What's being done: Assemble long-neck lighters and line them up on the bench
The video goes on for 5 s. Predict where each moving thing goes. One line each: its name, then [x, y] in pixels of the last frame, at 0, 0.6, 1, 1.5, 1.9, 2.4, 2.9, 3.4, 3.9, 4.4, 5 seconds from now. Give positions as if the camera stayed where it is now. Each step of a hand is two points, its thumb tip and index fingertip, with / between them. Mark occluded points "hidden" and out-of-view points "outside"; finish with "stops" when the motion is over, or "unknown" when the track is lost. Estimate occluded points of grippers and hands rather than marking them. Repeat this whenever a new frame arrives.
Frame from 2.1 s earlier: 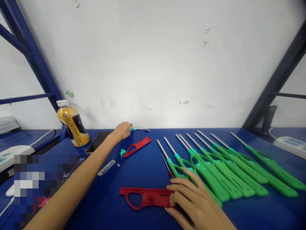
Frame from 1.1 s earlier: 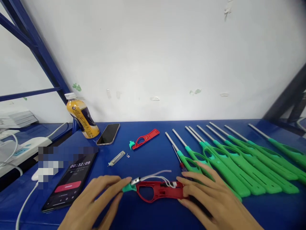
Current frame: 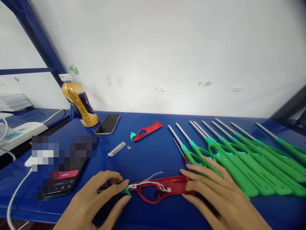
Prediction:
red lighter bottom shell: [164, 187] [164, 187] [164, 188] [167, 190] [167, 190] stops
red lighter cover shell: [148, 130] [148, 130] [148, 130] [149, 130] [151, 142] stops
metal lighter neck with green collar and wires: [125, 190] [124, 189] [124, 189] [124, 189] [124, 189] [95, 193] [99, 193] [92, 199] [93, 197] [94, 195] [96, 194]
green trigger piece: [133, 135] [133, 135] [133, 135] [133, 135] [129, 133] [156, 189] [160, 195] [160, 194] [160, 194] stops
left hand: [123, 197]/[127, 182] [120, 159]/[123, 152] [119, 144]/[121, 141] [134, 140]/[131, 134] [127, 134]/[130, 129] [138, 193]/[156, 178] [133, 195]/[157, 189] [138, 190]/[153, 191] [141, 191]/[153, 193] [147, 189]/[151, 198] [142, 189]/[153, 198]
right hand: [193, 192]/[187, 192] [171, 194]/[166, 187] [170, 191]/[168, 188] [175, 194]/[167, 188] [176, 193]/[169, 191] [181, 194]/[170, 192] [182, 192]/[170, 194] [180, 193]/[169, 197] [183, 194]/[170, 198] [179, 195]/[173, 200] [186, 195]/[174, 201]

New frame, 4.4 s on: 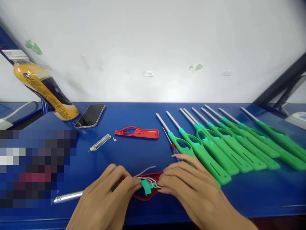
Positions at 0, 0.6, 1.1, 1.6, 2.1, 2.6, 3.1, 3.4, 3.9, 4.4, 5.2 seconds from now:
metal lighter neck with green collar and wires: [72, 196] [74, 195] [78, 193] [87, 184] [91, 177] [91, 177] [91, 177] [91, 178] [104, 175] [109, 179] [116, 180]
green trigger piece: [146, 187] [147, 187] [149, 187] [149, 183] [149, 180] [149, 180] [148, 180] [148, 180] [153, 179] stops
left hand: [132, 182]/[137, 190] [127, 182]/[138, 190] [130, 185]/[141, 190] [121, 183]/[142, 176] [125, 180]/[142, 173] [126, 180]/[143, 175] [141, 187]/[146, 177] [140, 186]/[146, 177] [112, 187]/[127, 175] [131, 179]/[137, 172] [131, 178]/[141, 177]
right hand: [164, 186]/[159, 190] [171, 185]/[159, 191] [169, 182]/[160, 192] [168, 181]/[158, 188] [169, 181]/[158, 187] [166, 182]/[160, 186] [166, 182]/[158, 187] [162, 186]/[158, 190] [169, 174]/[159, 170] [164, 174]/[149, 174] [168, 172]/[152, 178]

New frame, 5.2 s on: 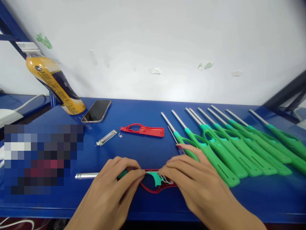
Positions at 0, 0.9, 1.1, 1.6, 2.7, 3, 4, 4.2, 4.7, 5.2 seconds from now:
red lighter bottom shell: [163, 181] [171, 177] stops
clear fuel tank: [107, 137] [109, 137] [109, 137] [108, 133] [173, 166] [176, 164] [174, 167] [176, 166] [186, 173] [184, 175]
small white plastic clip: [120, 135] [120, 135] [120, 135] [120, 135] [120, 135] [120, 136] hidden hidden [158, 165] [161, 168]
red and blue screwdriver: [178, 146] [178, 146] [184, 140] [192, 137] [195, 137] stops
green long-neck lighter: [188, 146] [190, 142] [193, 138] [200, 137] [209, 142] stops
green long-neck lighter: [203, 146] [203, 146] [205, 135] [212, 136] [224, 142] stops
green long-neck lighter: [216, 142] [216, 142] [221, 137] [228, 133] [237, 136] stops
green long-neck lighter: [225, 141] [225, 141] [231, 138] [238, 135] [248, 136] stops
green long-neck lighter: [236, 141] [236, 141] [243, 138] [252, 136] [263, 136] stops
green long-neck lighter: [248, 140] [248, 140] [258, 139] [267, 137] [280, 136] stops
green long-neck lighter: [251, 134] [251, 134] [261, 133] [272, 131] [287, 131] stops
green long-neck lighter: [272, 141] [272, 141] [281, 139] [292, 138] outside stops
green long-neck lighter: [288, 139] [288, 139] [288, 139] [299, 133] outside stops
left hand: [137, 174]/[147, 174] [111, 138]/[114, 133] [110, 138]/[114, 132] [104, 136]/[111, 124] [145, 162]/[149, 141] [116, 137]/[119, 134] [120, 138]/[120, 142] [126, 142]/[125, 145] [154, 163]/[160, 168] [159, 165]/[163, 170]
right hand: [175, 171]/[158, 175] [192, 160]/[174, 159] [198, 156]/[179, 154] [202, 156]/[185, 152] [183, 170]/[178, 166] [186, 167]/[180, 163] [184, 170]/[177, 165] [184, 168]/[178, 166] [191, 177]/[189, 176] [189, 178]/[181, 174]

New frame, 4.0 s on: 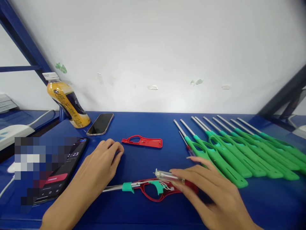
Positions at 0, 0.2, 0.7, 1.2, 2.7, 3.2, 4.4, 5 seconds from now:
red lighter bottom shell: [166, 188] [166, 188] [166, 188] [166, 188] [166, 188] [176, 185] [175, 190] [175, 190]
metal lighter neck with green collar and wires: [125, 187] [125, 187] [125, 187] [125, 187] [125, 187] [118, 187] stops
clear fuel tank: [169, 176] [171, 175] [180, 182] [177, 184] [175, 192] [184, 172] [183, 181] [182, 181]
small white plastic clip: hidden hidden [156, 175] [158, 178] [159, 193] [168, 170] [170, 180] [170, 180]
left hand: [122, 150]/[122, 154] [127, 153]/[127, 156] [152, 173]/[158, 178] [156, 175]/[160, 180] [159, 178]/[151, 187] [159, 180]/[170, 178] [161, 177]/[167, 185] [160, 174]/[165, 182]
right hand: [179, 179]/[172, 175] [179, 178]/[173, 176] [185, 186]/[182, 184] [183, 187]/[175, 183] [187, 192]/[171, 194] [191, 176]/[181, 173] [186, 177]/[183, 188] [186, 176]/[183, 187]

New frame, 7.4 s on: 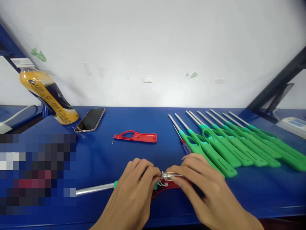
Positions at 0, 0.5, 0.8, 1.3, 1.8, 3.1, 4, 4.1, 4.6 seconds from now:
left hand: [153, 174]/[161, 179] [152, 175]/[161, 178] [148, 178]/[160, 175] [147, 178]/[161, 174] [149, 177]/[162, 175] [154, 189]/[160, 178] [154, 190]/[162, 177] stops
right hand: [178, 175]/[166, 176] [179, 173]/[170, 176] [178, 174]/[168, 175] [177, 173]/[167, 174] [177, 173]/[167, 171] [176, 169]/[169, 170] [174, 170]/[169, 173] [174, 171]/[170, 176] [173, 171]/[169, 171]

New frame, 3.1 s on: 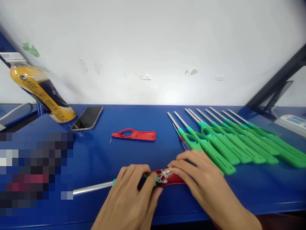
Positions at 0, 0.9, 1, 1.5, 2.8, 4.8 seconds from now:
red lighter bottom shell: [167, 180] [168, 179] [168, 180] [167, 180] [155, 184] [157, 186]
red lighter cover shell: [135, 135] [135, 135] [135, 135] [135, 135] [155, 160] [157, 179]
metal lighter neck with green collar and wires: [110, 183] [110, 184] [110, 184] [110, 184] [113, 187] [117, 183]
left hand: [153, 188]/[158, 176] [152, 188]/[160, 175] [151, 189]/[160, 177] [152, 190]/[159, 177] [104, 181]/[125, 155] [121, 183]/[134, 183]
right hand: [175, 167]/[168, 168] [172, 168]/[168, 171] [173, 169]/[169, 174] [172, 169]/[168, 169] [175, 158]/[154, 149] [163, 184]/[152, 170]

